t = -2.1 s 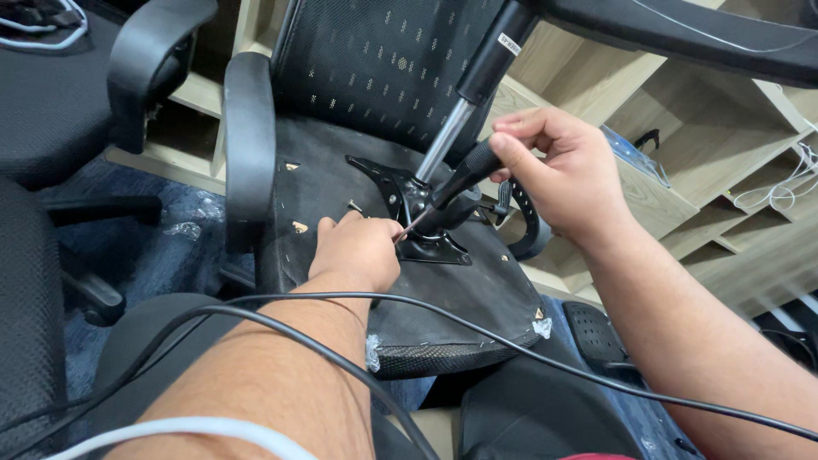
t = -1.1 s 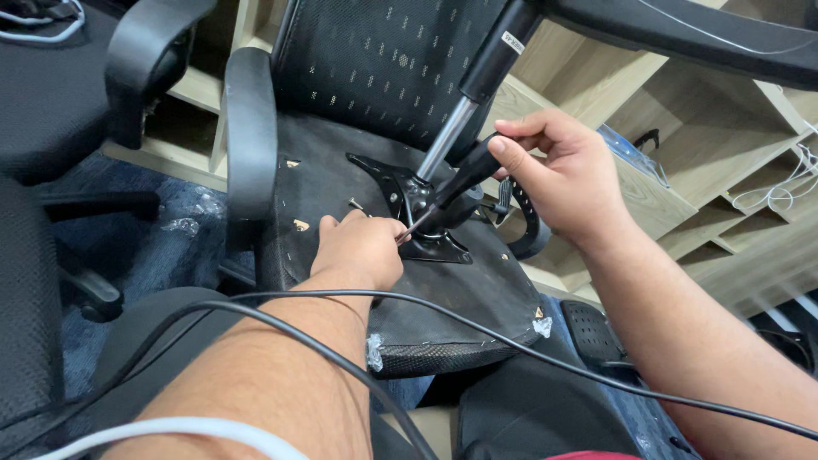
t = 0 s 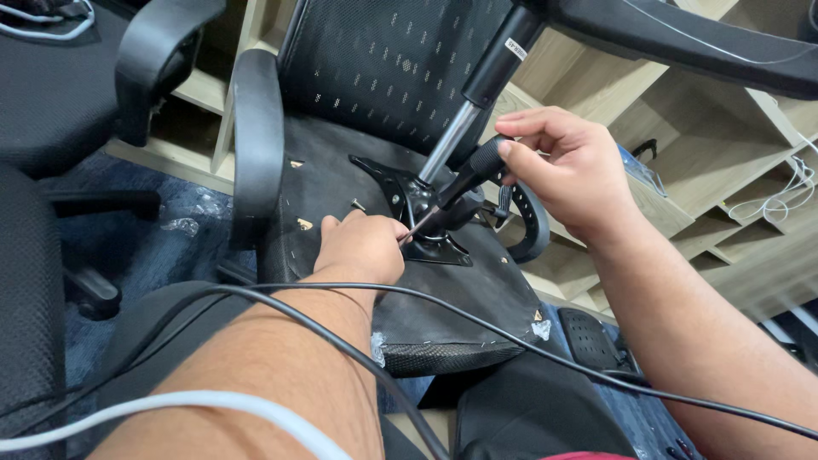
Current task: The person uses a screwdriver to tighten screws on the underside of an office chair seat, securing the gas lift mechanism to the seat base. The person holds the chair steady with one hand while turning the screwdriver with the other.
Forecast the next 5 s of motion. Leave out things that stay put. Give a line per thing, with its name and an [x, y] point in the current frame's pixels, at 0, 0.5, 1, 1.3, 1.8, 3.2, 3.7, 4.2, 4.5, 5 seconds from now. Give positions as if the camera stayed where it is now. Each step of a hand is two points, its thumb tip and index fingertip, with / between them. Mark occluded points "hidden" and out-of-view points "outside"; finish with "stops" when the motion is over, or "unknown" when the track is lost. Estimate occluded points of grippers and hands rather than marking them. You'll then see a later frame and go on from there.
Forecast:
black-handled screwdriver: [465, 179] [466, 178] [464, 178] [465, 180] [466, 179] [468, 185] [464, 180] [471, 179] [511, 197] [493, 233]
left hand: [389, 255]/[409, 251] [390, 254]/[409, 247] [401, 244]/[405, 247] [401, 243]/[407, 248] [404, 245]/[403, 251] [416, 240]/[407, 250] [410, 241]/[403, 248] [466, 230]/[445, 167] [503, 196]/[512, 141] [492, 164]/[474, 135]
right hand: [505, 147]/[499, 130] [507, 147]/[498, 127] [509, 150]/[508, 137] [506, 150]/[507, 138] [504, 147]/[502, 127] [504, 154]/[501, 142] [511, 155]/[504, 139] [505, 156]/[504, 138] [510, 157]/[518, 159] [480, 238]/[487, 201]

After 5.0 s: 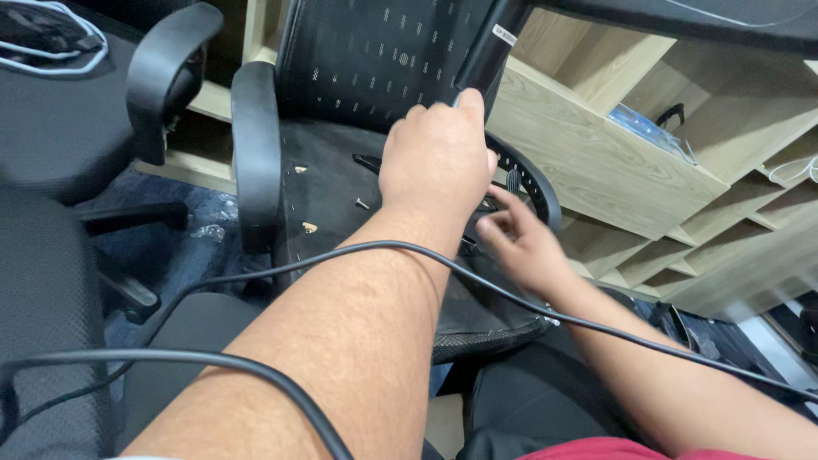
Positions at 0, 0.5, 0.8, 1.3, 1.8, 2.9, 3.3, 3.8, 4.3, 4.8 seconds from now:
black-handled screwdriver: [491, 223] [482, 250] [480, 258] [477, 256] [477, 263] [474, 266] [477, 268] [473, 266] [479, 264] [501, 259]
left hand: [482, 153]/[462, 126] [472, 142]/[465, 116] [470, 133]/[449, 125] [457, 139]/[452, 117] [479, 145]/[454, 120] [457, 150]/[453, 118] [463, 155]/[463, 120] [469, 162]/[479, 129] [500, 162]/[500, 134] [539, 261]/[553, 249]
right hand: [481, 228]/[486, 191] [463, 264]/[478, 218] [460, 261]/[473, 222] [461, 263]/[472, 223] [457, 262]/[459, 244] [455, 266]/[457, 244] [457, 267]/[457, 244] [452, 266]/[456, 248] [462, 265]/[476, 231] [504, 270]/[499, 242]

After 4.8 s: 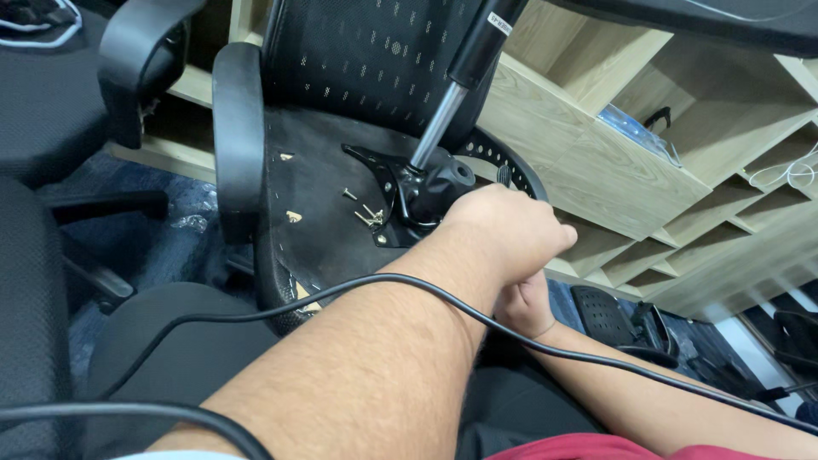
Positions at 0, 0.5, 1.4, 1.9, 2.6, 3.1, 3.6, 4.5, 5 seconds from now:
black-handled screwdriver: [493, 255] [517, 249] [515, 245] [531, 244] [502, 259] [517, 256] stops
left hand: [531, 257]/[545, 245] [378, 226]/[379, 214] [353, 209]/[355, 211] [364, 218]/[366, 211] [429, 246]/[437, 245] [462, 236]/[468, 228] [477, 241]/[478, 230] [475, 230]/[482, 224] [480, 242]/[484, 225]
right hand: [495, 266]/[491, 239] [498, 247]/[514, 233] [495, 245]/[510, 230] [512, 237]/[520, 223] [486, 264]/[486, 253] [503, 255]/[503, 246] stops

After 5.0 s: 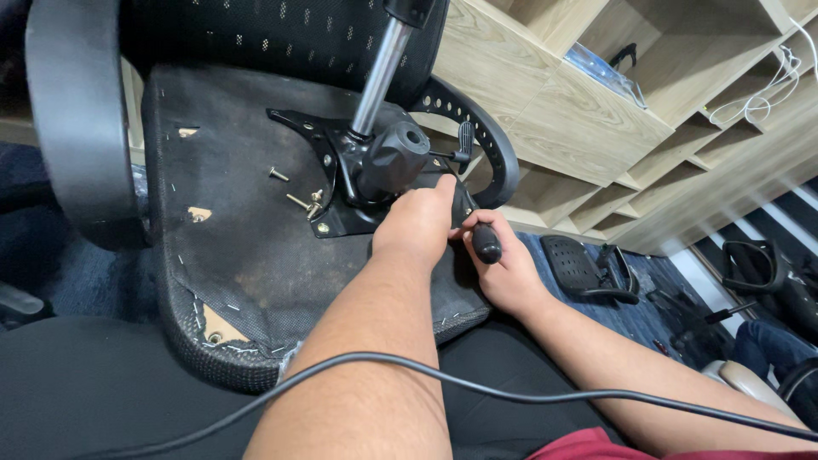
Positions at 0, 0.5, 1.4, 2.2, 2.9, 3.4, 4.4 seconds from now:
black-handled screwdriver: [483, 238] [494, 235] [583, 125] [531, 153] [530, 151] [522, 138] [516, 134]
left hand: [439, 220]/[443, 199] [428, 208]/[440, 182] [418, 212]/[435, 180] [420, 204]/[434, 170] [417, 208]/[431, 174] [417, 210]/[431, 180] [419, 213]/[438, 177]
right hand: [465, 235]/[464, 225] [468, 235]/[475, 219] [604, 102]/[610, 103] [556, 140]/[571, 124] [541, 136]/[565, 106] [557, 124]/[570, 83] [556, 120]/[559, 79]

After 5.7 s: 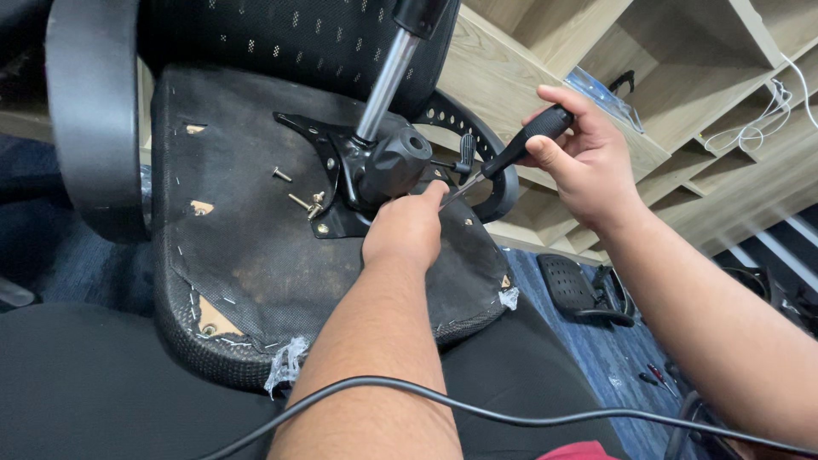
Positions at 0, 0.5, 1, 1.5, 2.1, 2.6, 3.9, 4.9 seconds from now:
black-handled screwdriver: [516, 148] [515, 144] [521, 149] [510, 137] [511, 137] [515, 137] [520, 147] [502, 129]
left hand: [424, 220]/[441, 190] [422, 217]/[435, 185] [427, 219]/[436, 186] [424, 218]/[438, 181] [427, 224]/[444, 205] [427, 231]/[443, 208] [427, 242]/[429, 230] [428, 251]/[423, 233]
right hand: [534, 141]/[541, 93] [546, 124]/[549, 72] [538, 152]/[545, 90] [513, 126]/[525, 95] [542, 116]/[525, 95] [551, 85]/[526, 104] [543, 146]/[554, 103] [524, 101]/[516, 80]

